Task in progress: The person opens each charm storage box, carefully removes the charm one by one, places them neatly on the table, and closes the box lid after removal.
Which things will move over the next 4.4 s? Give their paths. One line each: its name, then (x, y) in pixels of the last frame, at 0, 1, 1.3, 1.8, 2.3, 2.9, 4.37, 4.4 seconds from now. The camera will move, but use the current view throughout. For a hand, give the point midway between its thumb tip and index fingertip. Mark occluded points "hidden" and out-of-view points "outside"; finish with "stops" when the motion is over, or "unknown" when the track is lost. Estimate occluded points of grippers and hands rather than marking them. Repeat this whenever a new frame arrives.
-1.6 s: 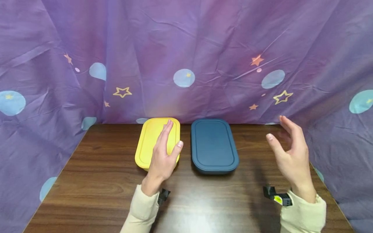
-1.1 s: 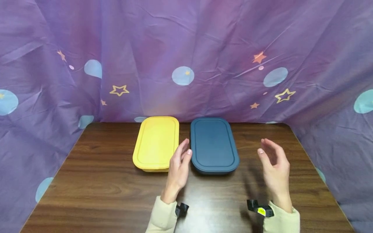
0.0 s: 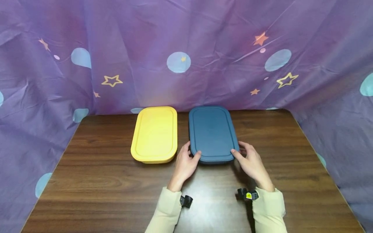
blue box lid: (213, 133) (213, 132) (213, 132) (215, 128) (217, 125) (219, 124) (229, 120) (231, 120)
right hand: (240, 144) (239, 144) (239, 144) (241, 142) (242, 141) (245, 142) (256, 141) (256, 141)

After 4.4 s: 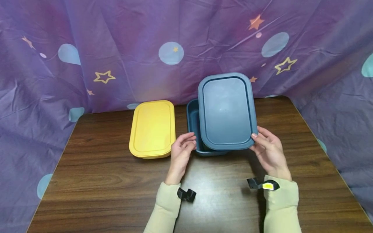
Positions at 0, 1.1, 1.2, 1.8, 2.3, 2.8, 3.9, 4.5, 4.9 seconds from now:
blue box lid: (227, 111) (270, 105) (271, 106) (279, 115) (277, 117) (276, 123) (265, 128) stops
right hand: (255, 131) (297, 129) (298, 129) (297, 131) (288, 129) (268, 135) (254, 148) stops

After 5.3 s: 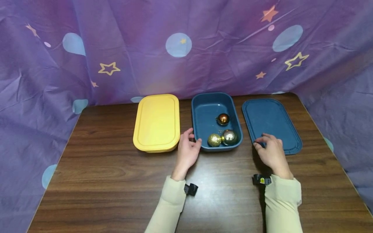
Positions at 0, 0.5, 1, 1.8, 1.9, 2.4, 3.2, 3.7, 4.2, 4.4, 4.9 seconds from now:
yellow box lid: (157, 122) (157, 122) (157, 122) (157, 122) (157, 122) (157, 122) (156, 122) (156, 120) (155, 116) (155, 114) (150, 114)
left hand: (202, 134) (199, 129) (159, 127) (142, 131) (141, 132) (144, 135) (143, 134) (142, 131) (141, 127) (141, 125) (136, 124)
right hand: (260, 141) (261, 122) (222, 119) (182, 136) (183, 137) (181, 138) stops

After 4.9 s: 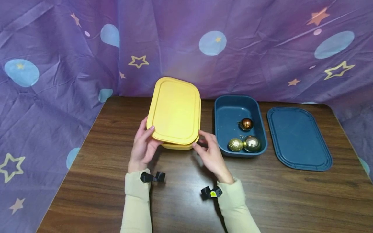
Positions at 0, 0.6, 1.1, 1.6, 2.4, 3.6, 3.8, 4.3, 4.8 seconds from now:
yellow box lid: (174, 111) (164, 110) (132, 107) (123, 111) (139, 113) (139, 122) stops
left hand: (161, 120) (149, 122) (117, 124) (118, 126) (142, 128) (158, 140) (158, 141) (157, 142) (154, 132)

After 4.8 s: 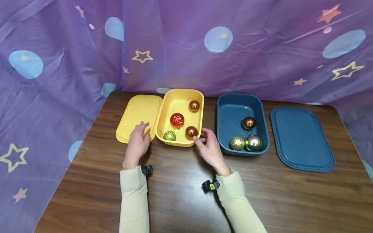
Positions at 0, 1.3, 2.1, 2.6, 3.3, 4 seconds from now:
left hand: (156, 128) (184, 120) (185, 123) (187, 122) (188, 121) (184, 116)

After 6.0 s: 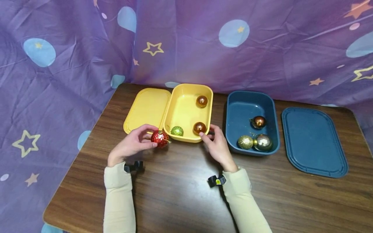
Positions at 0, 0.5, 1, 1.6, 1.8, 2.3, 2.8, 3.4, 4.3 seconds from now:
red ornament ball: (160, 139) (161, 145) (161, 147) (161, 145) (161, 143) (164, 141) stops

